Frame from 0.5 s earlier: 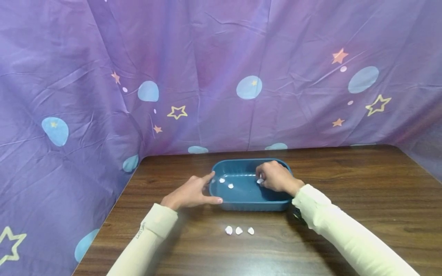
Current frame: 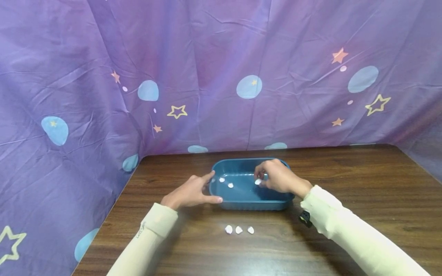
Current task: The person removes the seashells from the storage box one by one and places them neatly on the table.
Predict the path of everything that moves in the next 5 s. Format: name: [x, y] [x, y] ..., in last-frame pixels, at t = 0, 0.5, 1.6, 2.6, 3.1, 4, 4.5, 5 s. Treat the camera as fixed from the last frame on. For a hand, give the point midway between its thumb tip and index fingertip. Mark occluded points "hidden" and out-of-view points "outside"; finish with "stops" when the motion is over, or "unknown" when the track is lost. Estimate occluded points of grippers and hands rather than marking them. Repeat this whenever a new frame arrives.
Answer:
large white seashell: [258, 182] [258, 190] [263, 215] [263, 229] [261, 231] stops
right hand: [263, 182] [263, 188] [268, 213] [269, 226] [268, 228] [266, 225] [263, 214] [268, 189]

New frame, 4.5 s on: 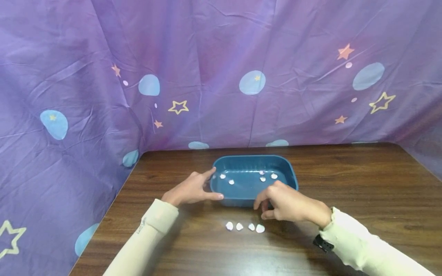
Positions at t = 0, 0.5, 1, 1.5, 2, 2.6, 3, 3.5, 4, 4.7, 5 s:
small white seashell: [262, 179] [262, 179] [262, 179] [262, 179] [262, 179] [261, 177] [262, 176] [264, 182] [268, 192] [272, 209] [273, 216]
right hand: [264, 212] [270, 186] [273, 176] [269, 177] [267, 177] [268, 176] [269, 177] [270, 184] [272, 193] [276, 211] [277, 218]

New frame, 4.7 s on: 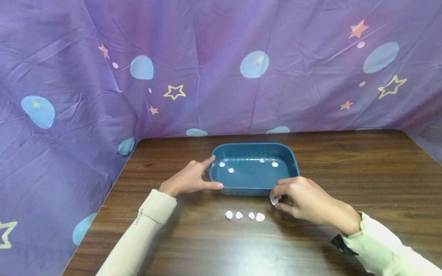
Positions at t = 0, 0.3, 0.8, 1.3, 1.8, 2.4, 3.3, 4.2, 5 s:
small white seashell: [274, 201] [275, 208] [274, 217] stops
right hand: [278, 203] [278, 210] [279, 216] [280, 217] [278, 215] [277, 211] [277, 170] [281, 163] [280, 164]

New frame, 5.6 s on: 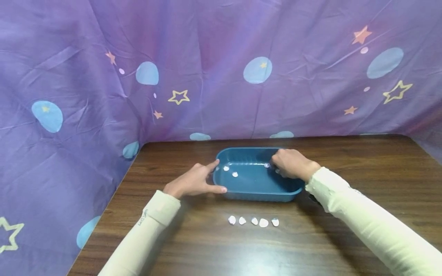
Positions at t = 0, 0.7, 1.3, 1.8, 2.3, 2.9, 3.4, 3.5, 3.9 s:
cream seashell: [278, 170] [274, 174] [272, 181] [269, 185] [265, 191] [255, 203] [249, 210] [248, 213] [242, 221]
right hand: [283, 170] [280, 173] [277, 182] [274, 186] [269, 190] [260, 202] [253, 210] [252, 212] [248, 220]

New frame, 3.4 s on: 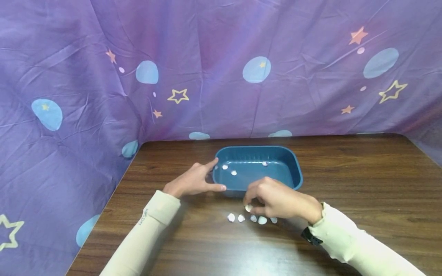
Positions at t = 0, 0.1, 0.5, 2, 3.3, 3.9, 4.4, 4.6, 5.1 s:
cream seashell: [249, 208] [247, 210] [241, 219] [232, 229] stops
right hand: [253, 207] [251, 210] [248, 217] [237, 227] [237, 219] [232, 195] [235, 182] [235, 179] [236, 173]

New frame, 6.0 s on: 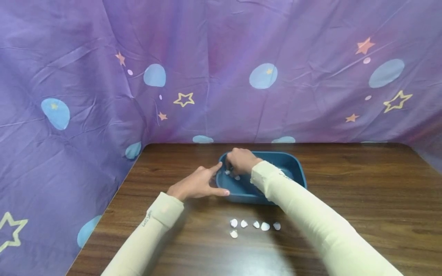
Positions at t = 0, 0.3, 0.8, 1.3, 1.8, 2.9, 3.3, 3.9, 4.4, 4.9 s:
small white seashell: [227, 172] [227, 172] [228, 173] [230, 177] [233, 179] [248, 217] [247, 230] [246, 234] stops
right hand: [236, 173] [234, 174] [235, 173] [236, 176] [239, 178] [255, 217] [254, 228] [255, 232] stops

